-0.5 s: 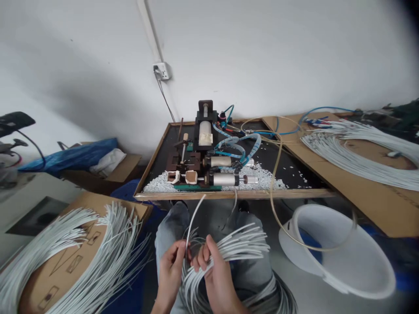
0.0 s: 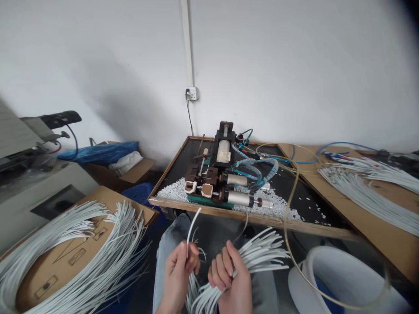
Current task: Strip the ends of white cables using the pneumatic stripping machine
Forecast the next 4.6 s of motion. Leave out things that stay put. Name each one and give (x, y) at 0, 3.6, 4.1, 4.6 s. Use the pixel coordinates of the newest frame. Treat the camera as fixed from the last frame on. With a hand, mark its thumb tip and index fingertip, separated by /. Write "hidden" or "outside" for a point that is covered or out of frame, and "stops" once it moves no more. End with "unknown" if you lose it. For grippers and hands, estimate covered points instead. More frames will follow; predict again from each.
bundle of white cables: (241, 262) outside (196, 281) (208, 238)
right hand: (228, 242)/(231, 274) outside/(187, 304) unknown

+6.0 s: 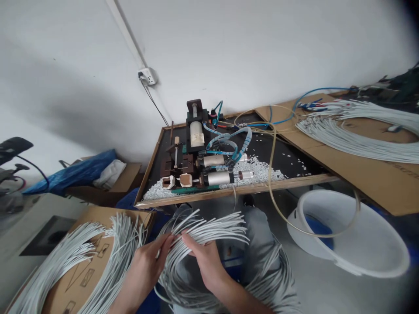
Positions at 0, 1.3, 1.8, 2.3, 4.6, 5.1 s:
bundle of white cables: (203, 235) (209, 237) (207, 239) (208, 237) (203, 252) (203, 250)
single white cable: (177, 229) (172, 194) (182, 210) hidden hidden hidden
left hand: (172, 241)/(177, 238) (175, 195)/(180, 202) (177, 212)/(183, 208) (175, 218)/(180, 222) unknown
right hand: (185, 233)/(186, 231) (204, 226)/(203, 222) (200, 229)/(200, 224) (202, 227)/(202, 223) (199, 240)/(202, 232) (200, 237)/(201, 234)

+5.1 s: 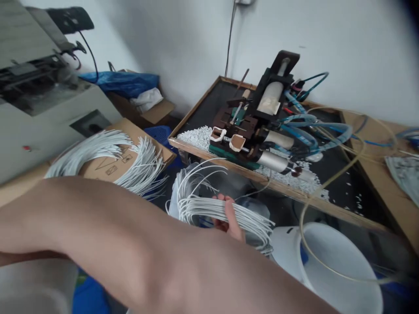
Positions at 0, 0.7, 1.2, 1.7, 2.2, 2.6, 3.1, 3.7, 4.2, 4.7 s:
bundle of white cables: (224, 212) (230, 212) (230, 210) (230, 214) (231, 214) (233, 214) (234, 213) (229, 211) (233, 214) (234, 213)
single white cable: hidden hidden (225, 184) (214, 148) (215, 146) (216, 147) (214, 150) hidden hidden hidden
single white cable: hidden hidden hidden hidden hidden hidden hidden (217, 187) (214, 151) (214, 148)
right hand: (227, 201)/(226, 199) (233, 199)/(227, 194) (229, 198)/(222, 192) (238, 199)/(225, 194) (237, 198)/(224, 193) (237, 198)/(224, 193) (237, 200)/(226, 194) (232, 198)/(222, 195) (238, 197)/(227, 195) (239, 197)/(227, 194)

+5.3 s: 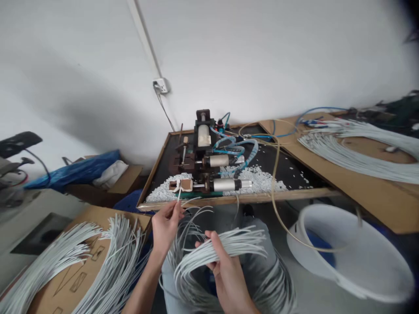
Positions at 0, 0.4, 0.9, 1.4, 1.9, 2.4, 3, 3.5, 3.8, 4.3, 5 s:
bundle of white cables: (219, 248) (214, 248) (213, 251) stops
single white cable: (179, 199) (186, 219) hidden hidden hidden hidden hidden hidden hidden hidden hidden
single white cable: hidden hidden (201, 237) (171, 199) (182, 192) stops
left hand: (181, 204)/(181, 205) (184, 235)/(188, 227) (193, 244)/(197, 240) (168, 203)/(173, 209) (183, 197)/(186, 201) stops
right hand: (214, 233)/(210, 232) (207, 237)/(209, 239) stops

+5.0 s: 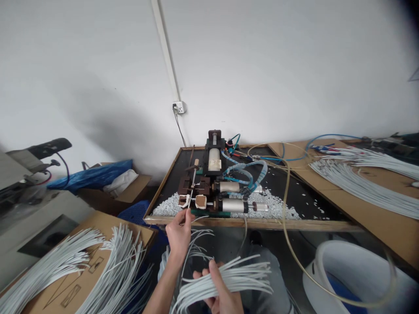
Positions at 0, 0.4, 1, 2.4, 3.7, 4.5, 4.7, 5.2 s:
bundle of white cables: (220, 281) (221, 281) (224, 283) (217, 287) (219, 294) (223, 297) (222, 295) (218, 293)
single white cable: hidden hidden hidden hidden (196, 282) (198, 264) (199, 259) (201, 249)
single white cable: hidden hidden hidden (230, 264) (231, 267) (233, 269) (225, 255) (216, 249)
left hand: (190, 210)/(192, 215) (190, 210)/(193, 215) (190, 210)/(192, 215) (200, 262)/(204, 260) (191, 245)/(190, 257) (220, 277)/(221, 278) (218, 273)/(212, 297) (207, 261)/(212, 280)
right hand: (210, 258)/(214, 265) (211, 259)/(214, 265) (218, 257)/(216, 269) (198, 273)/(198, 304) (197, 282)/(188, 296) (191, 288)/(184, 299) (191, 285)/(185, 288) (198, 276)/(189, 281)

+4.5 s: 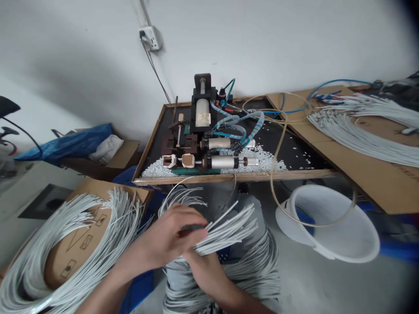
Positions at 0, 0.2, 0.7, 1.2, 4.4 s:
single white cable: (185, 218) (185, 214) (186, 206) (169, 205) hidden
single white cable: (219, 218) (212, 208) (203, 204) (210, 211) (203, 204)
left hand: (205, 227)/(208, 226) (204, 223)/(199, 241) (192, 216)/(199, 229) (163, 192)/(174, 193) (197, 213)/(204, 224)
right hand: (178, 237)/(173, 244) (178, 234)/(174, 237) (185, 227)/(179, 230) (194, 220)/(186, 220) (182, 234)/(178, 232)

